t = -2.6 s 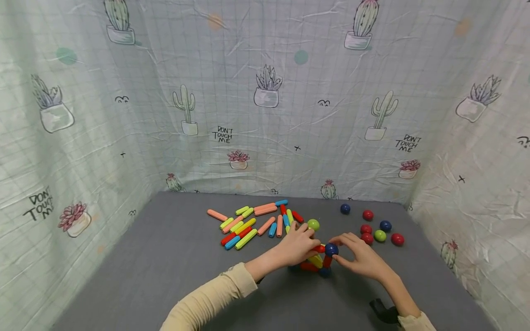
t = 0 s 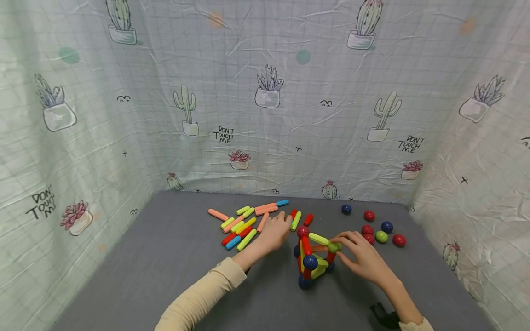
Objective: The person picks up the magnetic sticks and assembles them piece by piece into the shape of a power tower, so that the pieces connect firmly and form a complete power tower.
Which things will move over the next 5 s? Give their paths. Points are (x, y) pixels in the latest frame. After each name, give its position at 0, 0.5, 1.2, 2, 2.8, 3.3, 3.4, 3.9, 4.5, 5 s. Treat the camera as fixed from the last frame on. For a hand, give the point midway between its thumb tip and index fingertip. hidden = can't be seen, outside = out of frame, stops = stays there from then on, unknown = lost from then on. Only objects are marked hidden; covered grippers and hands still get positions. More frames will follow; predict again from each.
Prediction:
medium lime green stick: hidden hidden hidden (322, 253) (307, 255) stops
short blue stick: (269, 228) (269, 228) (269, 228) (269, 228) (267, 231) (266, 232) (266, 232) (276, 232) (292, 233) (290, 240)
left hand: (288, 228) (323, 248) (326, 253) (312, 264) (267, 224) (267, 225) (267, 227) (273, 229) (295, 236) (292, 249)
right hand: (333, 251) (333, 248) (334, 247) (332, 251) (323, 259) (323, 259) (323, 260) (324, 260) (324, 260) (325, 229)

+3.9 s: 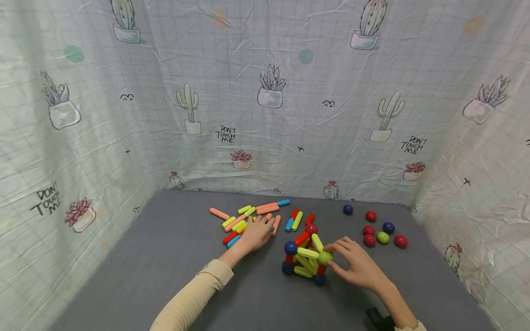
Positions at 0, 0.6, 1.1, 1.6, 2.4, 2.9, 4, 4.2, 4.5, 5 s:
short blue stick: (276, 232) (292, 233) (290, 240) stops
short blue stick: (234, 241) (234, 241) (234, 241) (234, 241) (234, 241) (234, 241) hidden hidden hidden (301, 230)
left hand: (274, 229) (295, 236) (292, 249) (289, 259) (289, 260) (289, 259) (239, 238) (237, 239) (238, 237) (303, 235)
right hand: (324, 260) (324, 260) (325, 229) (310, 223) (307, 212) (307, 220) (327, 261) (326, 261) (327, 260) (329, 257)

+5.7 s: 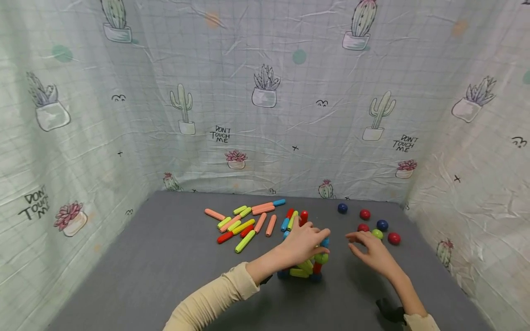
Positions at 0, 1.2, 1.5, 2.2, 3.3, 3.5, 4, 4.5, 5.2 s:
lime green ball: (377, 234) hidden hidden (373, 236) (293, 229) stops
red ball: (363, 228) (363, 228) (363, 228) (363, 228) (363, 228) (363, 228) (363, 228) (366, 229) (324, 235)
left hand: (326, 247) (288, 243) (288, 243) (289, 242) (289, 245) stops
right hand: (346, 243) (309, 207) (305, 208) (369, 236) (291, 234) (295, 232) (357, 221) (363, 226) (322, 237)

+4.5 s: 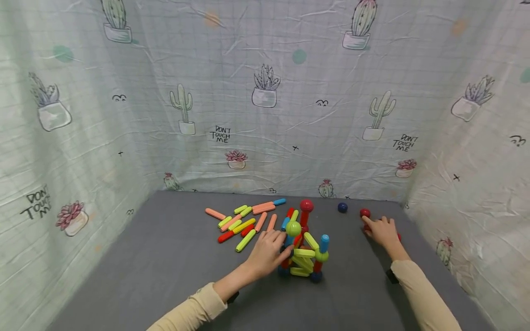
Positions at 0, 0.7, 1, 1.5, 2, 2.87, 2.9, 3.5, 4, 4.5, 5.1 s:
medium lime green stick: (304, 253) (304, 253) (304, 253) (304, 253) (304, 253) (304, 253) (304, 253) (304, 253) (304, 253) (304, 253) (292, 249)
short red stick: (304, 219) (304, 219) (304, 219) (304, 219) (304, 219) (304, 219) (304, 219) (304, 219) (304, 219) (304, 220) (327, 235)
short blue stick: (324, 244) (324, 244) (324, 244) (324, 244) (324, 244) (324, 244) (324, 244) (324, 244) (324, 244) (323, 247) (297, 248)
red ball: (306, 205) (306, 205) (306, 205) (306, 205) (306, 205) (306, 205) (306, 205) (306, 205) (306, 205) (307, 206) (332, 222)
lime green ball: (293, 228) (293, 228) (293, 228) (293, 228) (293, 228) hidden hidden hidden hidden (290, 229) (298, 207)
red ball: (367, 228) (326, 233) (328, 233) (328, 232) (328, 232) (328, 232) (328, 232) (334, 236) (327, 235) (327, 235) (298, 234)
long salmon pink stick: (261, 222) (261, 222) (261, 222) (261, 222) (262, 218) (317, 236) (316, 238) (314, 246) (307, 243) (306, 243) (297, 222)
left hand: (289, 246) (287, 247) (290, 246) (278, 238) (261, 223) (305, 235) (307, 238) (310, 242) (306, 237) (276, 256) (289, 230)
right hand: (363, 225) (323, 236) (323, 236) (324, 237) (321, 238) (323, 243) (323, 243) (327, 248) (323, 247) (323, 255) (305, 269)

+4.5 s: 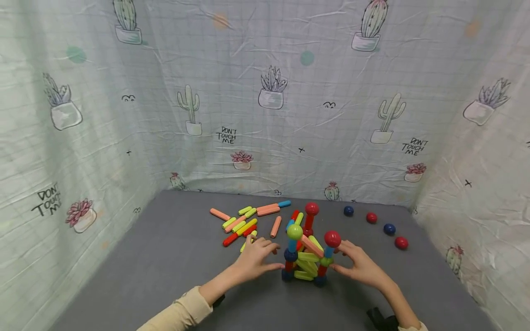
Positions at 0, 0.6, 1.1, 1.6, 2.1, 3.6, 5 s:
medium lime green stick: (309, 257) (297, 252) hidden hidden hidden hidden hidden
short red stick: (310, 222) (333, 239) (335, 246) stops
short blue stick: (329, 251) (302, 251) (297, 246) (297, 246) (297, 246) hidden (298, 247)
red ball: (312, 209) (338, 226) (340, 233) stops
lime green ball: (295, 232) (303, 210) (311, 209) stops
red ball: (332, 239) (303, 236) (299, 232) (299, 232) (299, 232) hidden (302, 233)
long salmon pink stick: (311, 246) (302, 224) (306, 226) (306, 226) (306, 226) hidden (307, 223)
long lime green stick: (248, 240) (248, 240) (248, 240) (252, 237) (294, 213) (322, 247) (318, 245)
left hand: (281, 258) (294, 232) (260, 229) (245, 240) (295, 215) (321, 245) (294, 258)
right hand: (329, 259) (310, 272) (340, 265) (333, 257) (334, 258) (345, 233) (336, 255)

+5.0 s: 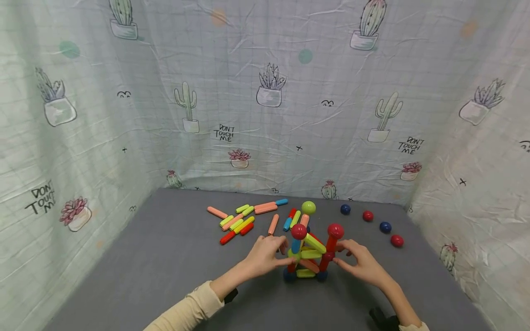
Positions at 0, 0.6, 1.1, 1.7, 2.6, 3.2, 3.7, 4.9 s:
magnetic stick-and-ball tower: (311, 249) (304, 241) (305, 244) (305, 244) (305, 244) (305, 244) (305, 244) (299, 239)
short blue stick: hidden (323, 223) (322, 227) (322, 227) (322, 227) (322, 227) (322, 227) (317, 238)
short red stick: (331, 245) (309, 246) (294, 238) (294, 238) hidden hidden hidden (283, 228)
short blue stick: (296, 246) (290, 219) (289, 220) (288, 221) hidden hidden hidden hidden
red ball: (335, 231) (312, 232) (296, 225) (296, 225) hidden hidden hidden (286, 214)
lime green ball: (308, 208) (326, 210) (325, 215) (325, 215) (325, 215) (325, 214) (326, 214) (320, 225)
red ball: (299, 232) (293, 206) (296, 200) (296, 200) (296, 200) (296, 200) (296, 200) (309, 200)
long lime green stick: (315, 244) (299, 228) (296, 213) stops
long salmon pink stick: (273, 224) (274, 222) (275, 220) (268, 216) (315, 224) (315, 234) (310, 231) (301, 232)
left hand: (291, 256) (284, 230) (274, 227) (262, 222) (316, 224) (313, 235) (310, 228) (278, 241)
right hand: (333, 253) (315, 265) (331, 240) (330, 210) (325, 215) (324, 214) (325, 215) (321, 252)

